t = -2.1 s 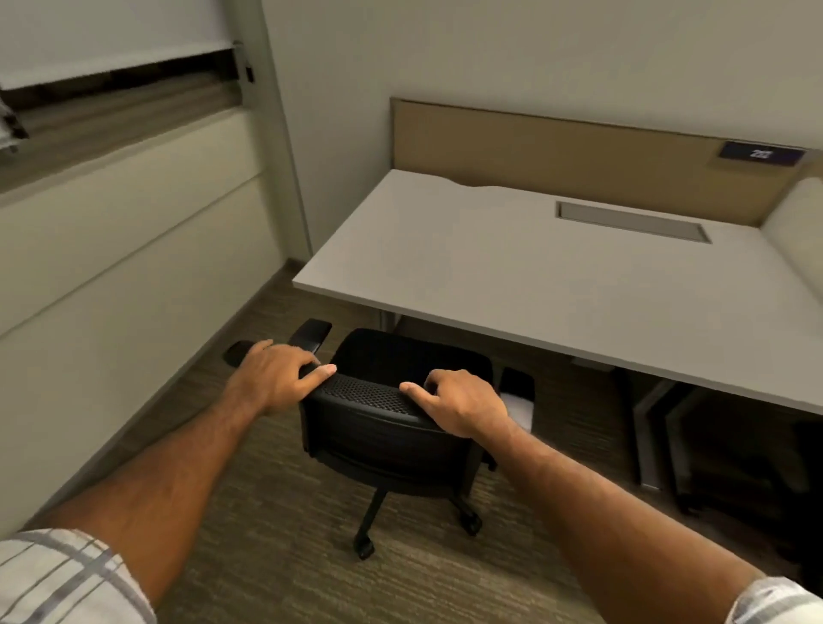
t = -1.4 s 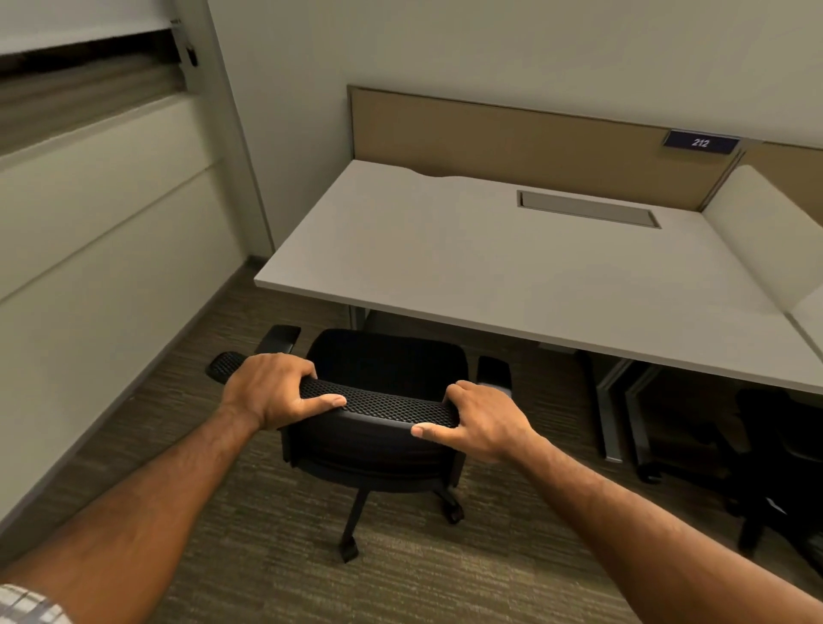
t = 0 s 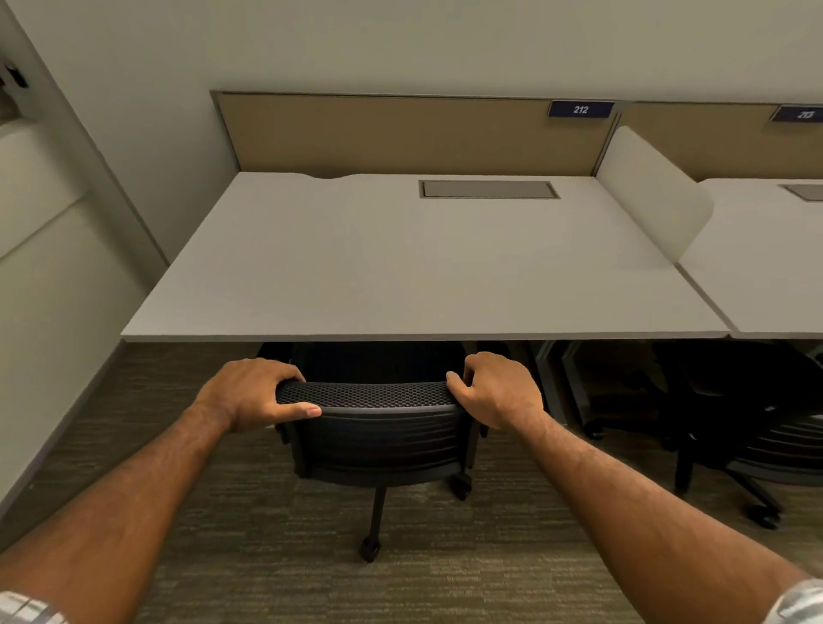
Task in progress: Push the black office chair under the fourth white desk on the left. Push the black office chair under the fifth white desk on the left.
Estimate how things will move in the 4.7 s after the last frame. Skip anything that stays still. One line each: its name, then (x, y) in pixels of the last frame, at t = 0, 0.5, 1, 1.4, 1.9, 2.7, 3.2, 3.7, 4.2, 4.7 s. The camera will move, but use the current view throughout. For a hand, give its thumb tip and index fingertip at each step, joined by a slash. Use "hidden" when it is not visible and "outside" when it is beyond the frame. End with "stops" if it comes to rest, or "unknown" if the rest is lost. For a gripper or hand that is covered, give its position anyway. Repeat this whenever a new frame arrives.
black mesh-back office chair: (377, 437) (416, 389) (439, 367) (431, 363) (407, 372) (439, 376) stops
black mesh-back office chair: (759, 418) (759, 418) (759, 418) (759, 418) (759, 418) (759, 418) (759, 418) (759, 418) (759, 418) (809, 433)
left hand: (320, 403)/(310, 383) (367, 336)/(356, 337) (390, 315)/(374, 320) (392, 316)/(378, 325) (428, 319)/(422, 295) (738, 529)/(722, 459) outside outside outside outside
right hand: (449, 368)/(473, 388) (479, 326)/(485, 307) (493, 308)/(498, 284) (496, 309)/(507, 285) (517, 327)/(550, 301) outside outside outside outside outside

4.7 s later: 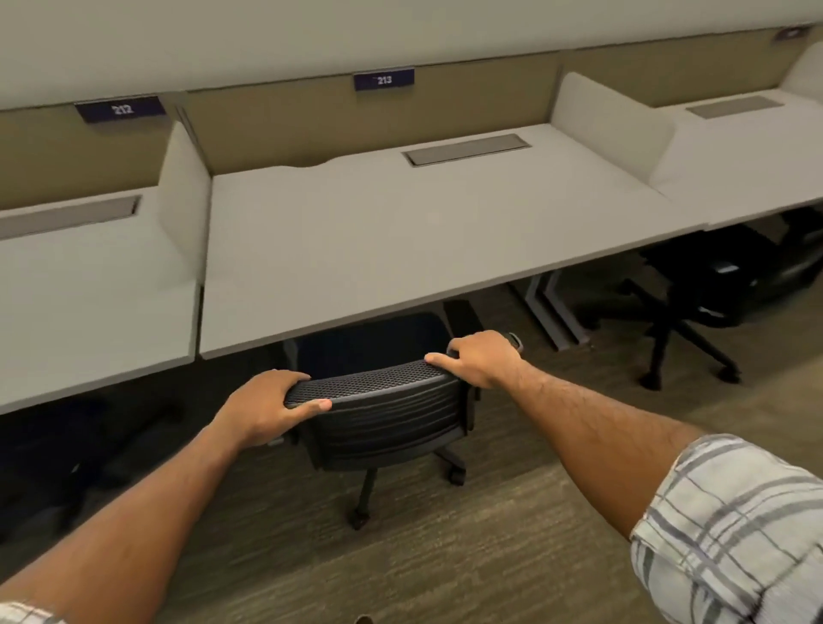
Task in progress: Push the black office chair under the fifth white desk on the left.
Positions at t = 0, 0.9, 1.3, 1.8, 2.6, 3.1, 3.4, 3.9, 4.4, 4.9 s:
black mesh-back office chair: (383, 412) (408, 391) (437, 372) (456, 354) (462, 345) (470, 333) stops
left hand: (330, 403)/(313, 382) (394, 340)/(380, 334) (457, 306)/(434, 314) (471, 280)/(450, 294) (471, 267)/(454, 281) (501, 257)/(470, 236) (579, 254)/(554, 223) (740, 305)/(712, 268) outside outside
right hand: (427, 355)/(453, 359) (479, 313)/(500, 328) (518, 285)/(538, 295) (537, 261)/(544, 267) (542, 248)/(550, 255) (559, 247)/(565, 221) (615, 253)/(631, 221) (786, 326)/(811, 305) outside outside

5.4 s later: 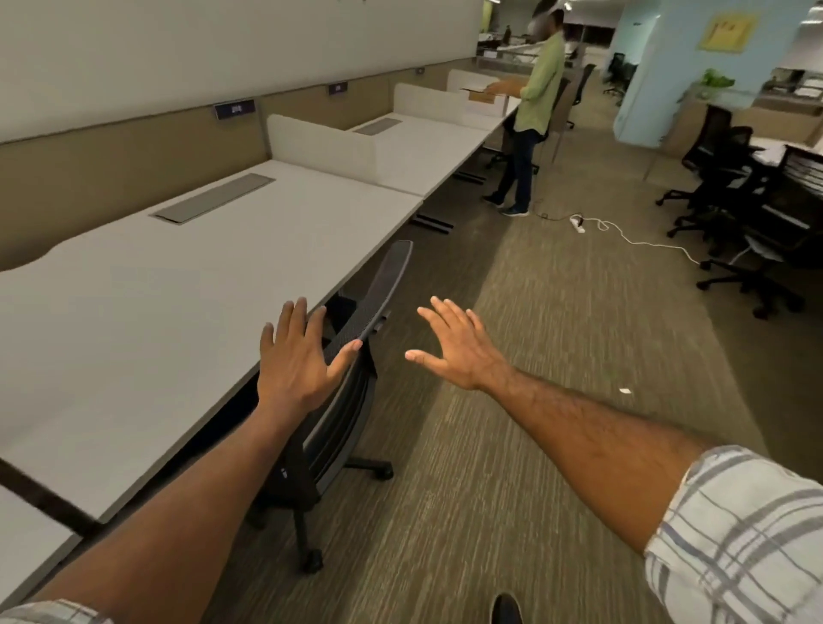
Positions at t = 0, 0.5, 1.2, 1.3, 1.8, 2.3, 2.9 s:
black slatted-back office chair: (332, 412) (332, 412) (325, 403) (325, 399) (321, 380) (322, 364) (319, 359)
left hand: (353, 338)/(317, 312) (389, 308)/(338, 312) (385, 284)/(356, 310) (384, 278)/(354, 305) (369, 263)/(340, 289) (357, 248)/(340, 269) (359, 245)/(326, 258)
right hand: (409, 350)/(424, 306) (395, 265)/(389, 237) (377, 262)/(396, 271) (375, 259)/(394, 267) (369, 250)/(387, 253) (370, 232)/(365, 237) (376, 226)/(363, 217)

